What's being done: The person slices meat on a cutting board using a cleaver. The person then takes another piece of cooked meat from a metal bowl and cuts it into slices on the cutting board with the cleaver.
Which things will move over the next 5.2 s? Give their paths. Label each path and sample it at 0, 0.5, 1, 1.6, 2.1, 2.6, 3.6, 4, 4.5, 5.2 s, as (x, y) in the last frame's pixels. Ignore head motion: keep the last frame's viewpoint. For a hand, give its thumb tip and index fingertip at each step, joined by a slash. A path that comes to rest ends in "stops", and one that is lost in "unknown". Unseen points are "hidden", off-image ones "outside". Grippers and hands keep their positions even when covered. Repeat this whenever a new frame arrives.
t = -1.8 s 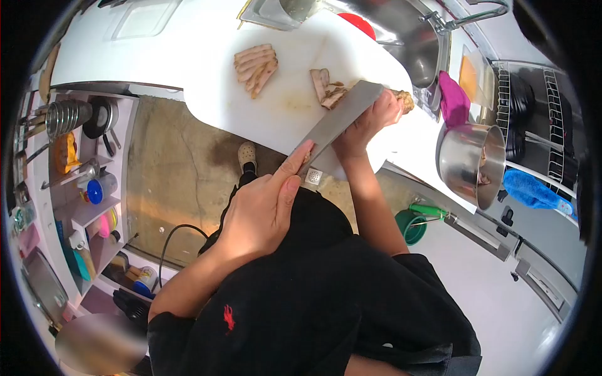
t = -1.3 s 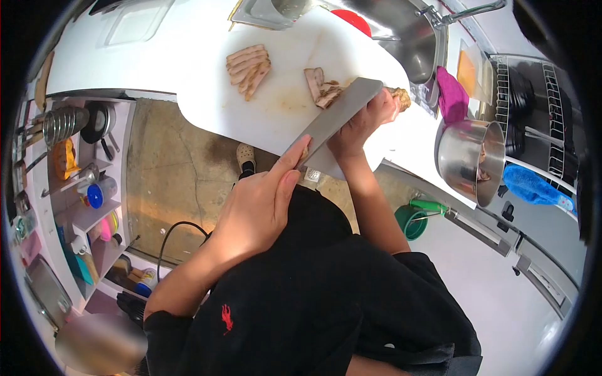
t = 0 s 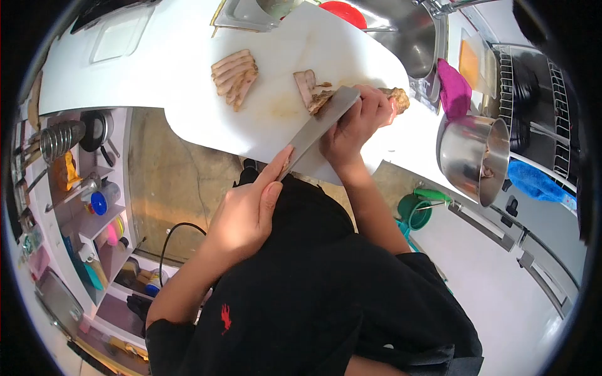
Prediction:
steel cleaver: (318, 125) (334, 105) (342, 93) (339, 90) (333, 94) (336, 89) (324, 135) (323, 137) (339, 108) (337, 107)
left hand: (278, 179)/(286, 147) (292, 159)/(297, 129) (302, 143)/(307, 116) (303, 135)/(307, 111) (296, 139)/(302, 117) (306, 130)/(305, 114) (284, 198)/(285, 157) (284, 200)/(285, 158) (296, 162)/(302, 134) (293, 159)/(301, 132)

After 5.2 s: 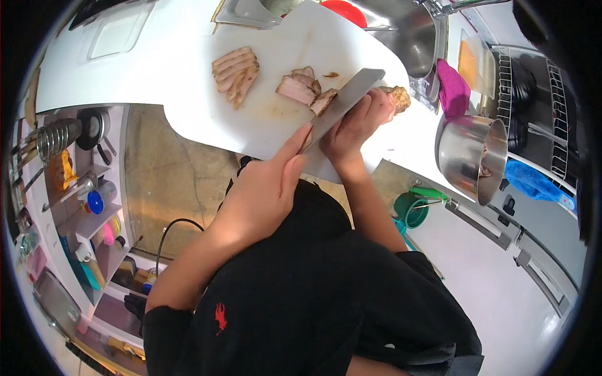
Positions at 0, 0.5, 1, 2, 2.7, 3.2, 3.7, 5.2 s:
steel cleaver: (340, 106) (348, 96) (335, 101) (319, 113) (330, 131) (328, 135) (352, 105) (322, 120)
left hand: (296, 157)/(303, 130) (307, 142)/(309, 115) (298, 144)/(300, 120) (289, 155)/(289, 142) (293, 192)/(291, 157) (285, 194)/(286, 160) (310, 157)/(309, 127) (288, 166)/(284, 142)

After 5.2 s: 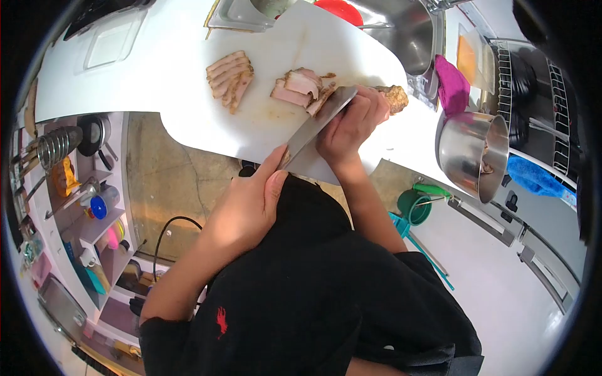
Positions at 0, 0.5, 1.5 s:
steel cleaver: (317, 123) (327, 110) (340, 92)
left hand: (284, 170)/(280, 146) (298, 154)/(291, 135) (316, 130)/(307, 130)

